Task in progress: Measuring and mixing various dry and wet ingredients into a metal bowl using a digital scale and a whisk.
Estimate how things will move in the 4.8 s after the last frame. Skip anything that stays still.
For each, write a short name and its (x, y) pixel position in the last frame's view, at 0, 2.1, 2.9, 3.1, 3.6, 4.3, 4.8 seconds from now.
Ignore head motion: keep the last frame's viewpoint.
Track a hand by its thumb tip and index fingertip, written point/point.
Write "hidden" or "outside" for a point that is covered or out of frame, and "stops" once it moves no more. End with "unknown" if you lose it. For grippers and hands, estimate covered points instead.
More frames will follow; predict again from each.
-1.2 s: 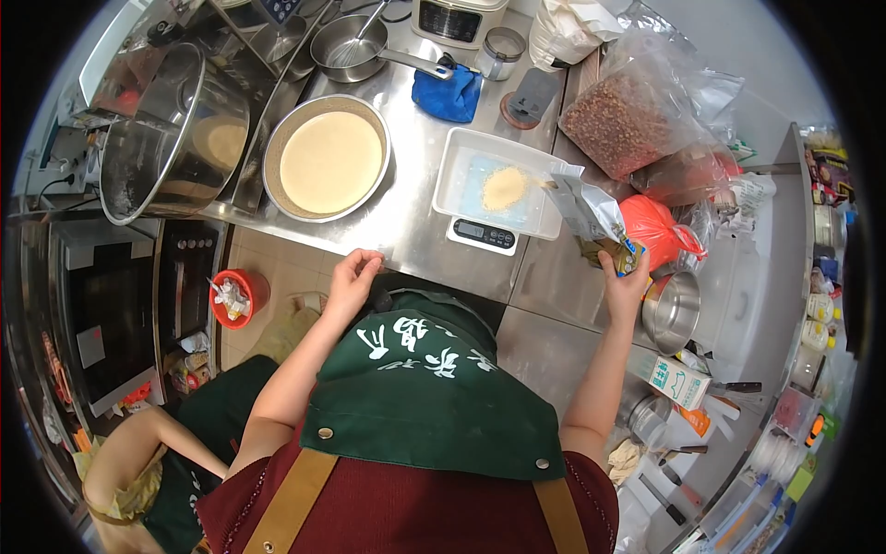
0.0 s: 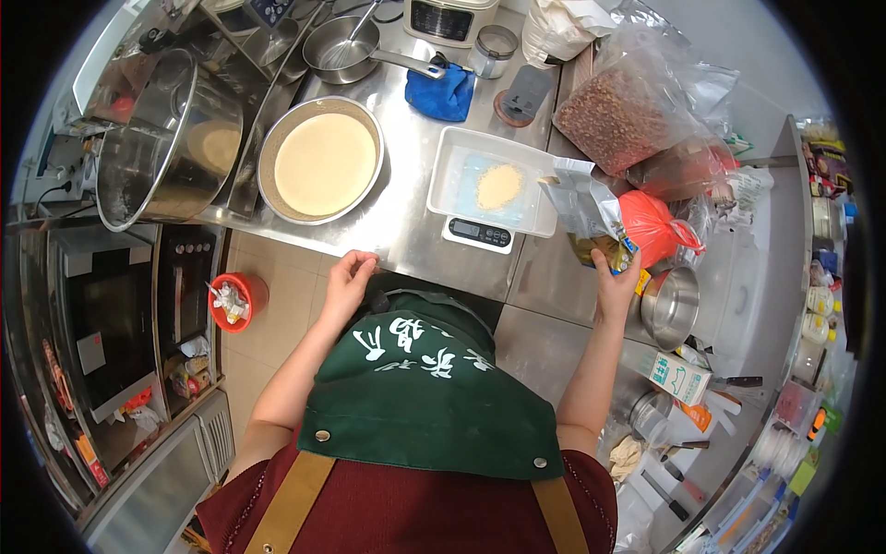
silver and gold foil yeast packet: (591, 216) (587, 218) (588, 219) (586, 217) (579, 222) stops

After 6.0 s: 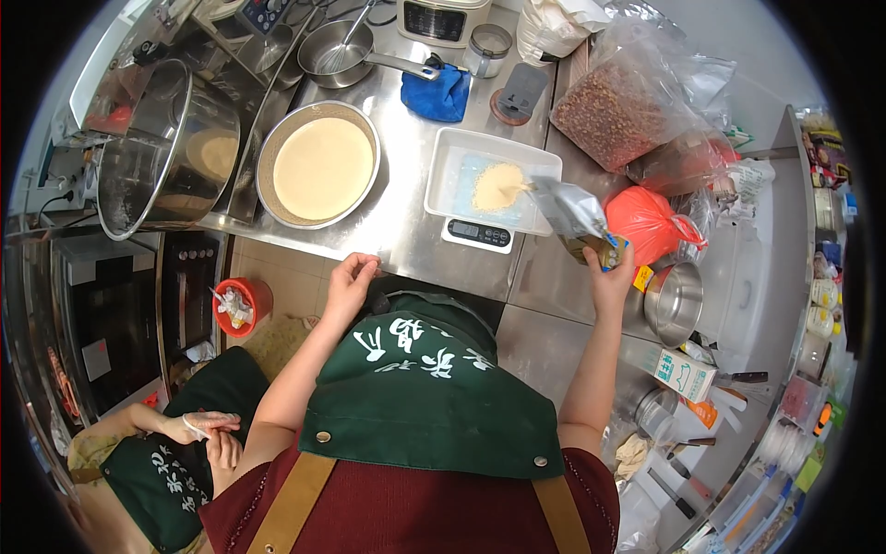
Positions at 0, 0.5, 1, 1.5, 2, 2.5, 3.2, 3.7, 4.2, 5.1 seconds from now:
silver and gold foil yeast packet: (576, 220) (624, 229) (623, 263) (628, 262) (632, 260) (631, 257) (623, 249) (606, 228) (592, 215) (581, 213)
left hand: (373, 265)/(377, 262) (384, 253)/(386, 251) (423, 185)/(408, 184) (395, 233)/(389, 240) (411, 262)/(403, 270) (427, 271)/(424, 265) (475, 319)/(481, 311) (474, 312)/(478, 286) (467, 307)/(472, 293) (464, 302)/(465, 292)
right hand: (588, 250)/(607, 235) (598, 257)/(615, 235) (598, 288)/(614, 269) (601, 290)/(618, 271) (603, 288)/(620, 268) (603, 285)/(619, 265) (601, 281)/(618, 261) (601, 267)/(624, 249) (598, 252)/(618, 235) (594, 246)/(613, 232)

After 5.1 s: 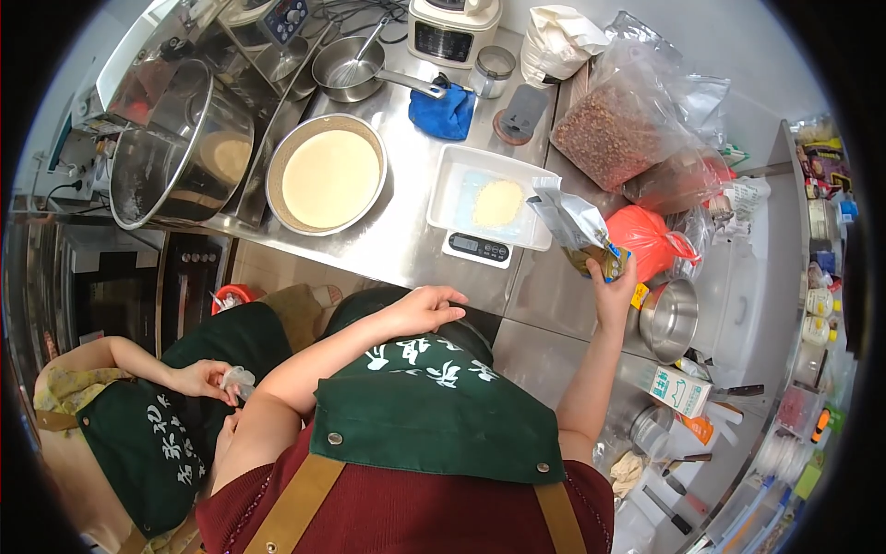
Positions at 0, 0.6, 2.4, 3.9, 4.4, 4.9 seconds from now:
silver and gold foil yeast packet: (577, 229) (573, 230) (596, 228) (579, 232) stops

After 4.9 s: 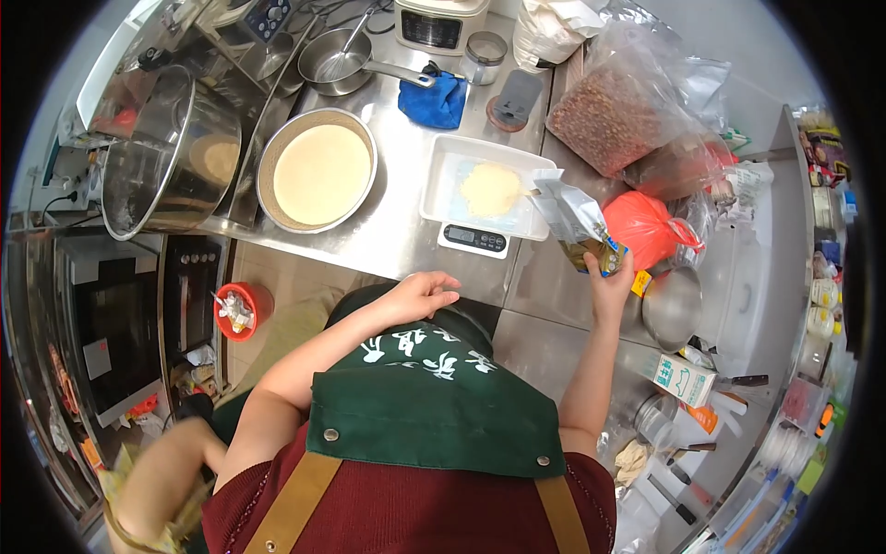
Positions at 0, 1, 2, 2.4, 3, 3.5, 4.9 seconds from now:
silver and gold foil yeast packet: (576, 222) (577, 217) (580, 216) (580, 217) (580, 215) (580, 220) (535, 385)
right hand: (587, 254)/(606, 244) (585, 253)/(605, 239) (590, 254)/(609, 240) (589, 254)/(609, 241) (590, 252)/(609, 239) (589, 258)/(607, 244) (515, 402)/(539, 392)

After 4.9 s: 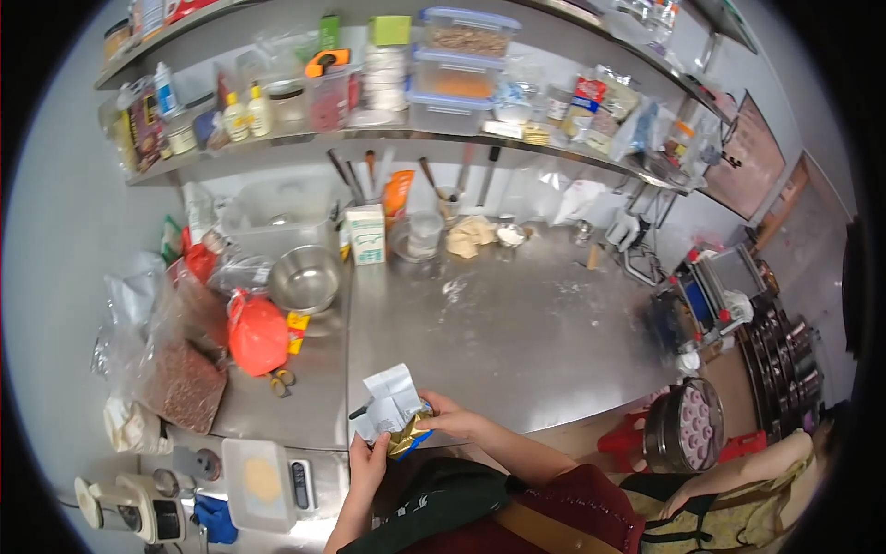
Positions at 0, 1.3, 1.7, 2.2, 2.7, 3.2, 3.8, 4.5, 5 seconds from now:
translucent rectangular plastic container: (257, 485) (257, 485) (257, 485) (260, 482) (260, 486) (253, 483) (255, 541) outside outside
left hand: (386, 435)/(380, 422) (412, 481)/(406, 485) (339, 536)/(341, 536) (274, 518)/(278, 522) (270, 527)/(274, 523) (267, 522)/(280, 512) outside/(292, 551) outside outside
right hand: (416, 425)/(405, 401) (594, 134)/(597, 127) (417, 331)/(413, 319) (274, 423)/(257, 396) (253, 422)/(253, 428) (237, 427)/(234, 424) (261, 509)/(197, 505) outside outside

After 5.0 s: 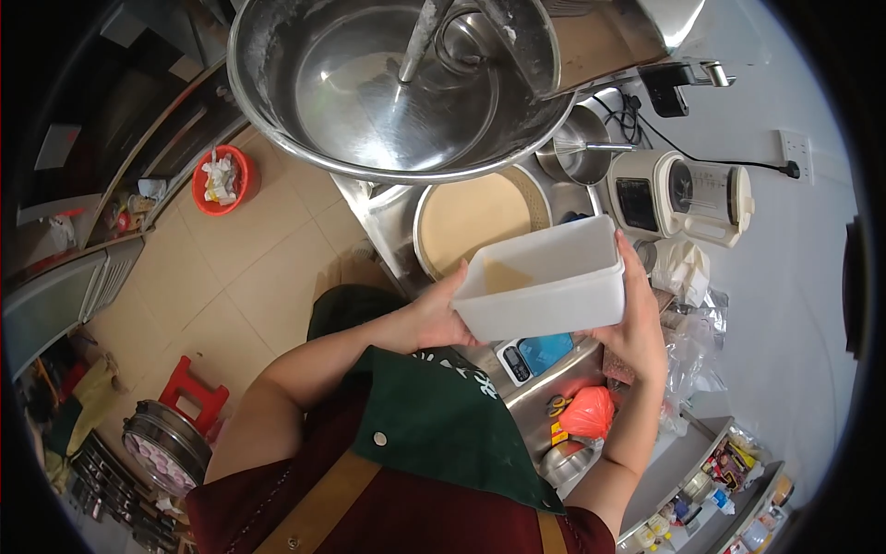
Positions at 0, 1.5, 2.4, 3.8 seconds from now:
translucent rectangular plastic container: (541, 281) (563, 281) (570, 270) (573, 267)
left hand: (465, 257)/(501, 279) (480, 275)/(512, 292) (493, 299)/(522, 306) (500, 310)/(522, 315)
right hand: (581, 327)/(626, 238) (684, 330)/(683, 243) (699, 308)/(692, 265) (629, 306)/(630, 269)

